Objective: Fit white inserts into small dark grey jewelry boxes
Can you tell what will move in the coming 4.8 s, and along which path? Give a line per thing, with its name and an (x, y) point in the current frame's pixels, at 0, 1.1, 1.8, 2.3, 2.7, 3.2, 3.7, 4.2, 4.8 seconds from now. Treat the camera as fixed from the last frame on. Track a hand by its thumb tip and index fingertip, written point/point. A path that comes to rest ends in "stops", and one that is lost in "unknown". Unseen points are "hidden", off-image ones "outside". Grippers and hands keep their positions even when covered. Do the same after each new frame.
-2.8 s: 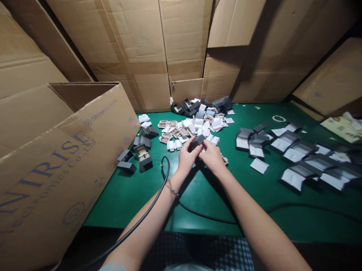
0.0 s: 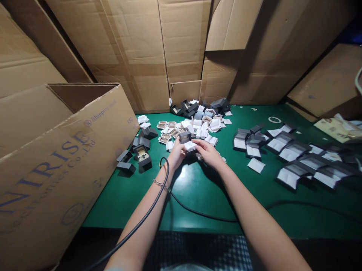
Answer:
dark grey jewelry box with white lining: (187, 142) (182, 141) (183, 142) (184, 141) (186, 141) (189, 142) (194, 139) (193, 139) (196, 139)
left hand: (186, 150)/(187, 136) (184, 143)/(181, 136) (185, 146)/(179, 136) (187, 145)/(180, 135) (186, 145)/(181, 134) (187, 145)/(183, 134) (191, 144)/(189, 132) (191, 143)/(187, 136) (191, 145)/(194, 140)
right hand: (196, 146)/(189, 141) (191, 152)/(187, 147) (190, 147)/(187, 145) (191, 146)/(192, 148) (191, 146)/(189, 143) (194, 146)/(193, 143) (197, 141)/(195, 138) (196, 143)/(196, 140) (199, 142)/(200, 139)

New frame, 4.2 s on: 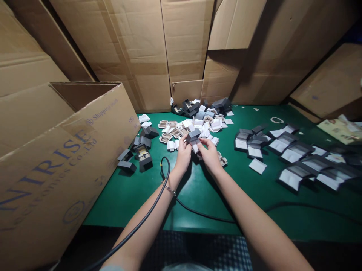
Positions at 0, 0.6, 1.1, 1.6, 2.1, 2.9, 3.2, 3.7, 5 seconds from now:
left hand: (192, 143)/(188, 135) (192, 145)/(195, 140) (191, 145)/(195, 142) (190, 148)/(193, 144) (191, 146)/(194, 140) (191, 142)/(193, 139) (190, 143)/(192, 138) (190, 142)/(191, 140) (197, 143)/(197, 140)
right hand: (197, 143)/(198, 140) (200, 142)/(201, 139) (199, 145)/(199, 140) (198, 146)/(195, 140) (197, 146)/(198, 136) (194, 150)/(194, 138) (193, 150)/(193, 139) (193, 148)/(193, 139) (198, 142)/(203, 140)

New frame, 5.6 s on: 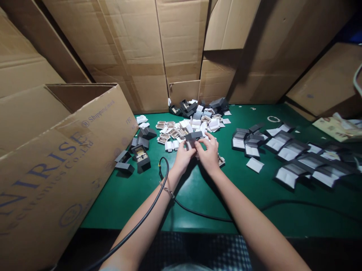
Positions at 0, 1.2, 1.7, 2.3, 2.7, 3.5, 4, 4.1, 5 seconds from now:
left hand: (198, 149)/(192, 139) (199, 149)/(193, 138) (198, 148)/(192, 137) (194, 144)/(191, 137) (189, 140)/(189, 137) (186, 141)/(190, 141) (189, 142)/(188, 140) stops
right hand: (197, 143)/(196, 144) (195, 144)/(193, 140) (194, 144)/(194, 140) (194, 144)/(190, 143) (193, 144)/(188, 144) (197, 144)/(193, 141) (196, 147)/(193, 148) (197, 148)/(192, 146) (193, 150)/(186, 146)

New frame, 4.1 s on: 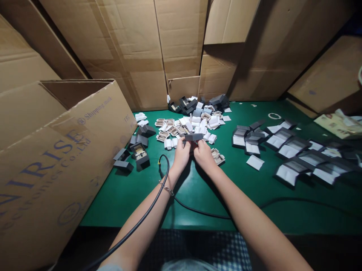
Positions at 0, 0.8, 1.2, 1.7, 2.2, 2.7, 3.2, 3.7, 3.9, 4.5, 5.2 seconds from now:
dark grey jewelry box with white lining: (193, 139) (188, 138) (189, 139) (193, 142) (186, 139) (170, 134) (166, 137) (166, 138) (166, 138) (179, 136) (186, 138)
white square insert pad: hidden hidden hidden hidden (194, 144) (205, 153) stops
left hand: (190, 140)/(189, 138) (189, 139)/(188, 140) (189, 137)/(188, 137) (194, 138)/(192, 139) (192, 139)/(189, 137) (175, 133)/(171, 132) (170, 135)/(170, 136) (168, 135)/(169, 136) (169, 136)/(170, 136) (180, 135)/(179, 135) (181, 132)/(187, 136)
right hand: (197, 146)/(191, 143) (192, 147)/(185, 144) (192, 141)/(192, 138) (194, 139)/(191, 140) (196, 137)/(191, 139) (204, 141)/(201, 138) (196, 150)/(190, 151) (184, 148)/(178, 138) (183, 149)/(183, 139) (195, 145)/(190, 139) (203, 131)/(204, 133)

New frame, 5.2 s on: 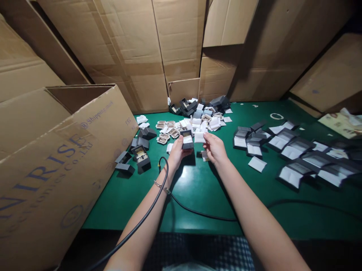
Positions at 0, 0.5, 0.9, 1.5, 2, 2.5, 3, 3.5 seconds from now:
dark grey jewelry box with white lining: (187, 140) (187, 141) (187, 140) (191, 140) (195, 142) (197, 143) (198, 143) (220, 157)
left hand: (182, 134)/(188, 138) (185, 135)/(187, 139) (191, 142)/(181, 135) (200, 150)/(187, 135) (202, 151)/(191, 136) (202, 152)/(194, 137) (201, 148)/(195, 138) (196, 144)/(203, 146)
right hand: (203, 133)/(204, 135) (202, 135)/(202, 133) (199, 136)/(199, 136) (195, 137)/(195, 139) (196, 141)/(199, 139) (196, 141)/(194, 139) (199, 140)/(195, 137) (229, 153)/(222, 150)

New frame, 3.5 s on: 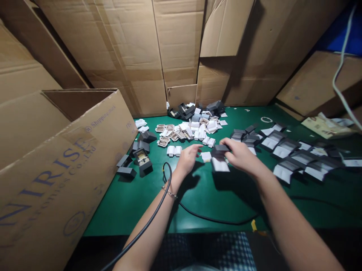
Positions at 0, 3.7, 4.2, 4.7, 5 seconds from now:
dark grey jewelry box with white lining: (220, 157) (236, 155) stops
dark grey jewelry box with tan interior: (144, 162) (145, 162) (145, 163) (188, 133) (180, 141)
left hand: (197, 146)/(203, 148) (202, 156)/(204, 157) (201, 154)/(205, 155) unknown
right hand: (227, 153)/(221, 151) (160, 163)/(155, 164) (158, 164)/(156, 168) (190, 146)/(186, 145) (191, 147)/(186, 142)

